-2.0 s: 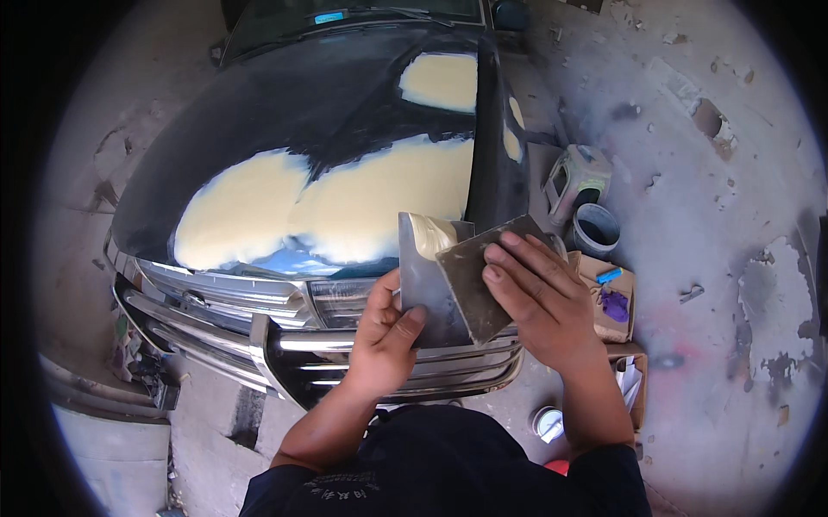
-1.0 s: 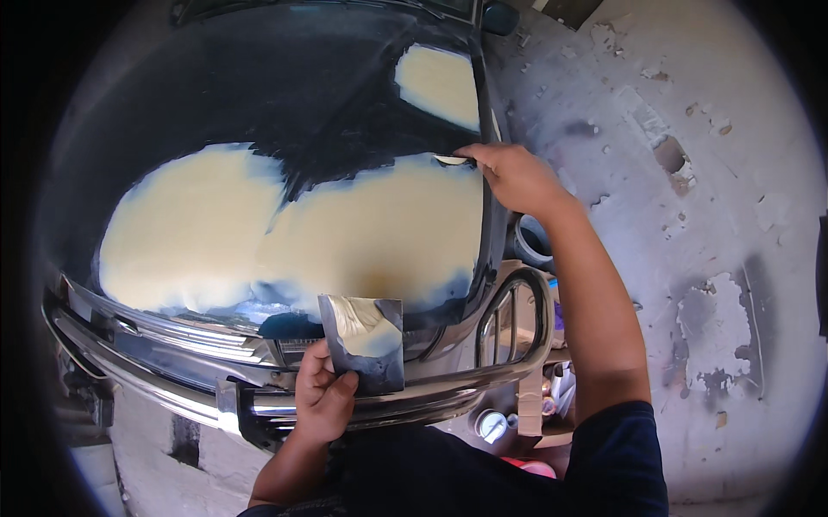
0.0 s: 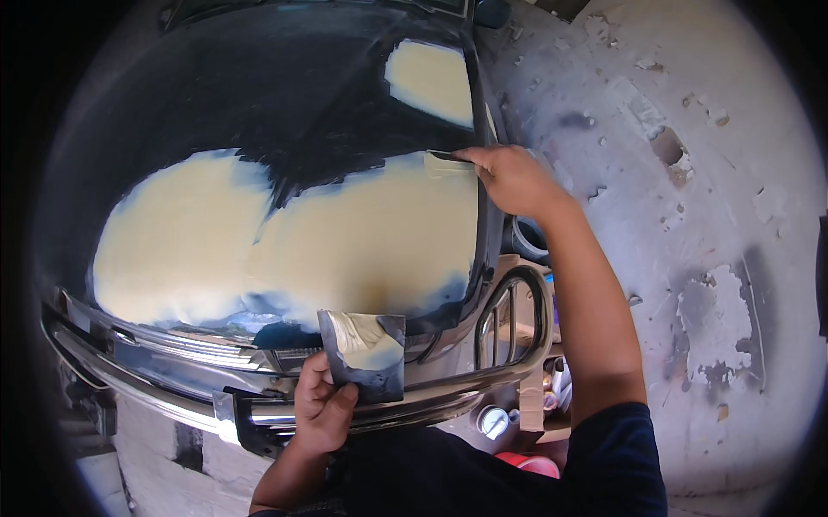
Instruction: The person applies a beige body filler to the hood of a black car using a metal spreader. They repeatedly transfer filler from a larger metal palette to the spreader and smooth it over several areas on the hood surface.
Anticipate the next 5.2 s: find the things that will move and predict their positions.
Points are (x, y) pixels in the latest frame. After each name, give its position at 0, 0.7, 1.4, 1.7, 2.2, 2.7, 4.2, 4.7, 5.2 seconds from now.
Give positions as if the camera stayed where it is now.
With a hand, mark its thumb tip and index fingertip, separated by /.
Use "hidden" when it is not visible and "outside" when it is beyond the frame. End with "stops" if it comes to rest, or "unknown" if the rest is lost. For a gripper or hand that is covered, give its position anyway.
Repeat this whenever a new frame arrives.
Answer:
metal palette with beige filler: (365, 355) (359, 354) (346, 347) (376, 345) (297, 339) (312, 371) (338, 346) (322, 358) (320, 356)
dark metal spreader: (452, 156) (449, 239) (458, 325) (485, 364) (494, 219) (438, 145) (430, 384) (480, 148) (454, 207)
left hand: (352, 391)/(341, 348) (346, 390)/(335, 346) (338, 386)/(321, 339) (369, 383)/(354, 339) (302, 398)/(270, 325) (313, 408)/(290, 354) (342, 401)/(314, 335) (319, 404)/(293, 345) (317, 402)/(292, 341)
right hand: (483, 167)/(460, 155) (490, 260)/(460, 230) (470, 347)/(455, 318) (487, 381)/(487, 346) (513, 247)/(497, 215) (467, 160)/(448, 142) (451, 393)/(431, 370) (500, 166)/(486, 145) (480, 226)/(457, 200)

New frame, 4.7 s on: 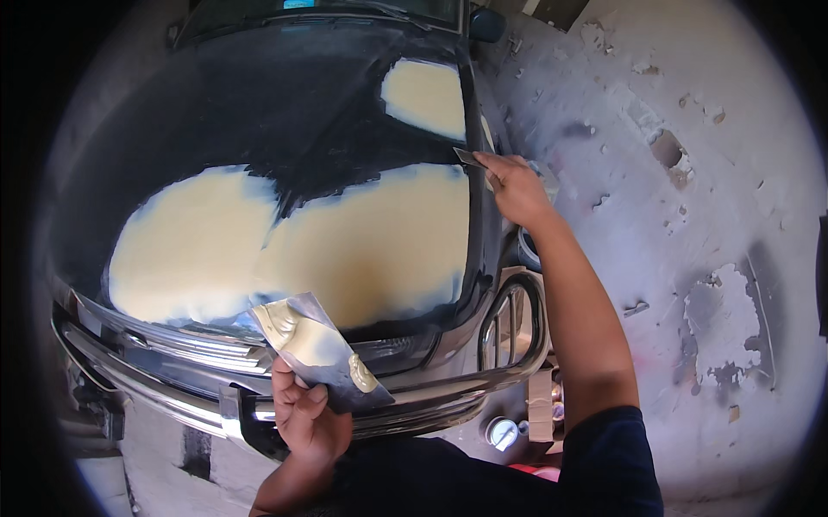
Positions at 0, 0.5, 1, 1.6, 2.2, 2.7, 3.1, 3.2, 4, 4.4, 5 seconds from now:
metal palette with beige filler: (321, 353) (319, 352) (321, 357) (387, 344) (370, 294) (332, 312) (364, 349) (363, 347) (378, 306) (349, 280) (329, 322)
dark metal spreader: (472, 159) (446, 214) (452, 304) (482, 385) (503, 334) (506, 238) (473, 177) (475, 183) (506, 260) (494, 226) (461, 178)
left hand: (316, 396)/(294, 341) (314, 394)/(294, 338) (320, 398)/(297, 343) (377, 386)/(365, 337) (373, 348)/(336, 293) (347, 368)/(309, 323) (363, 389)/(342, 343) (361, 388)/(340, 342) (376, 348)/(353, 298) (349, 335)/(320, 273) (326, 364)/(306, 315)
right hand: (492, 175)/(478, 156) (473, 232)/(449, 208) (470, 328)/(446, 299) (472, 404)/(477, 364) (514, 345)/(503, 325) (523, 260)/(512, 233) (495, 193)/(480, 170) (494, 200)/(481, 177) (514, 290)/(510, 253) (518, 247)/(501, 219) (485, 193)/(469, 173)

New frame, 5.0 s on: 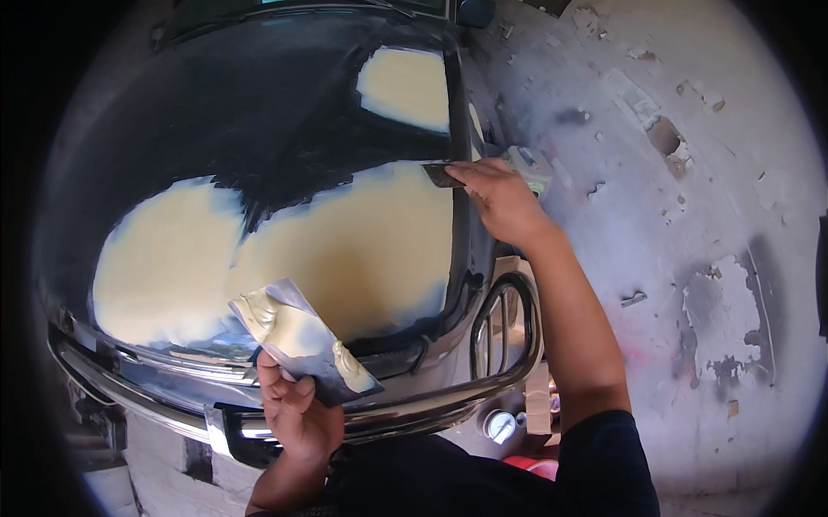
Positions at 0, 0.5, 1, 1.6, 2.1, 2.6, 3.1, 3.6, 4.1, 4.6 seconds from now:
metal palette with beige filler: (304, 343) (307, 352) (316, 362) (369, 360) (310, 366) (305, 365) (293, 363) (315, 365) (320, 382) (324, 384)
dark metal spreader: (446, 174) (437, 232) (442, 308) (439, 444) (495, 333) (487, 259) (466, 187) (458, 299) (454, 316) (455, 327)
left hand: (303, 388)/(281, 335) (307, 396)/(283, 341) (314, 405)/(290, 351) (370, 413)/(356, 360) (312, 417)/(283, 355) (303, 411)/(281, 358) (294, 408)/(271, 352) (313, 409)/(294, 355) (319, 425)/(295, 371) (323, 427)/(299, 374)
right hand: (474, 190)/(455, 169) (473, 251)/(445, 222) (456, 337)/(439, 305) (459, 437)/(461, 415) (497, 360)/(510, 339) (495, 295)/(499, 275) (483, 218)/(482, 198) (477, 329)/(479, 315) (477, 351)/(475, 326) (478, 361)/(477, 339)

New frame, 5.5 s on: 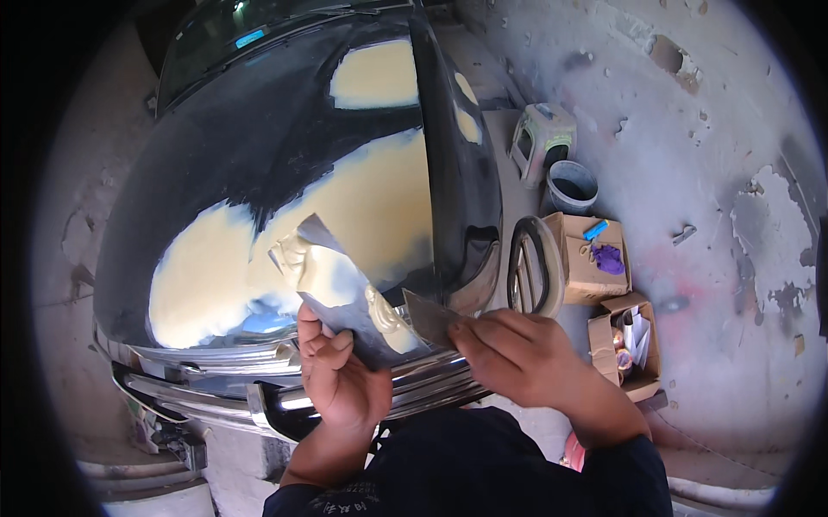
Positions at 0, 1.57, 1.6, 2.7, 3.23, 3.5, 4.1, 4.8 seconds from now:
metal palette with beige filler: (345, 293) (569, 285) (575, 283) (635, 241) (612, 216) (569, 175) (528, 133) (537, 100)
dark metal spreader: (437, 321) (621, 296) (632, 291) (677, 216) (617, 173) (597, 131) (549, 125) (538, 103)
left hand: (343, 344)/(320, 285) (569, 332)/(541, 279) (575, 331)/(545, 279) (627, 248)/(623, 229) (609, 225)/(600, 207) (570, 193)/(554, 179) (542, 144)/(522, 140) (538, 101)/(526, 99)
right hand: (485, 339)/(469, 317) (638, 308)/(635, 283) (650, 304)/(651, 276) (687, 230)/(696, 225) (630, 175)/(628, 174) (609, 138)/(603, 123) (560, 132)/(547, 118) (537, 93)/(514, 92)

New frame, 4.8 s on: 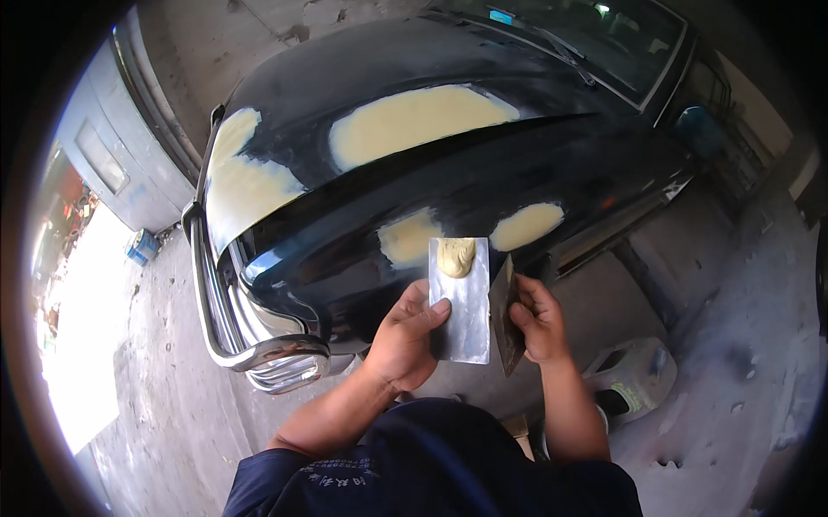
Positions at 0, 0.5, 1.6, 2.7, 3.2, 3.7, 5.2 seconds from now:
metal palette with beige filler: (459, 300) (465, 267) (454, 247) (329, 272) stops
dark metal spreader: (506, 315) (497, 304) (503, 250) (355, 111) (347, 115) (345, 140) (343, 113)
left hand: (447, 301)/(451, 283) (452, 298)/(458, 252) (438, 279)/(439, 233) (318, 299)/(317, 267) stops
right hand: (516, 305)/(509, 273) (505, 302)/(516, 283) (512, 267)/(494, 245) (378, 102)/(361, 105) (365, 104)/(350, 109) (366, 132)/(350, 133) (360, 105)/(349, 108)

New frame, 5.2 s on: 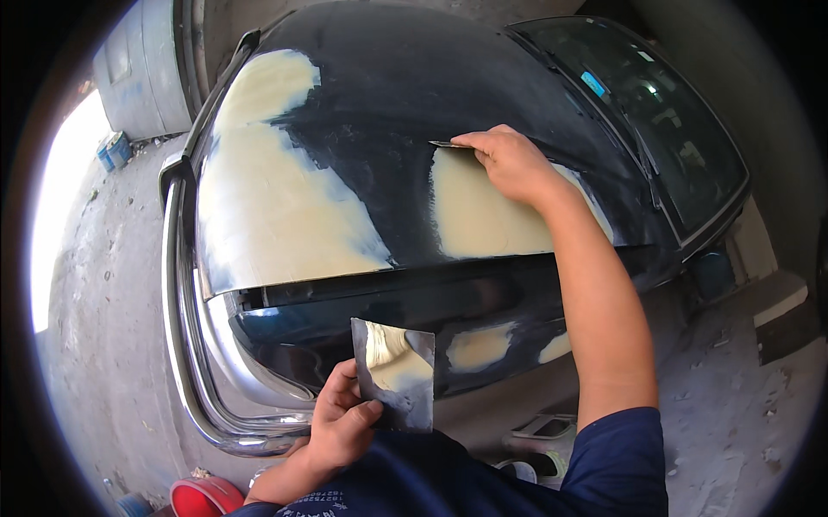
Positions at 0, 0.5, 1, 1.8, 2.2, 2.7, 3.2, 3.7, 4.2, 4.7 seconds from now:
metal palette with beige filler: (395, 375) (392, 372) (394, 370) (477, 383) (481, 340) (399, 316) (401, 342) (400, 339) (393, 333) (390, 327)
dark metal spreader: (453, 145) (451, 232) (485, 280) (543, 352) (536, 353) (558, 196) (494, 146) (485, 159) (492, 216) (512, 269)
left hand: (376, 407)/(374, 357) (374, 407)/(371, 356) (377, 403)/(373, 352) (450, 415)/(453, 353) (473, 398)/(463, 319) (391, 383)/(369, 307) (384, 393)/(365, 319) (384, 390)/(368, 316) (380, 383)/(362, 307) (374, 379)/(357, 300)
right hand: (483, 151)/(462, 142) (488, 237)/(457, 218) (516, 293)/(485, 273) (565, 357)/(549, 340) (539, 376)/(524, 360) (582, 208)/(565, 188) (521, 151)/(500, 142) (514, 164)/(490, 154) (523, 225)/(496, 208) (538, 284)/(511, 260)

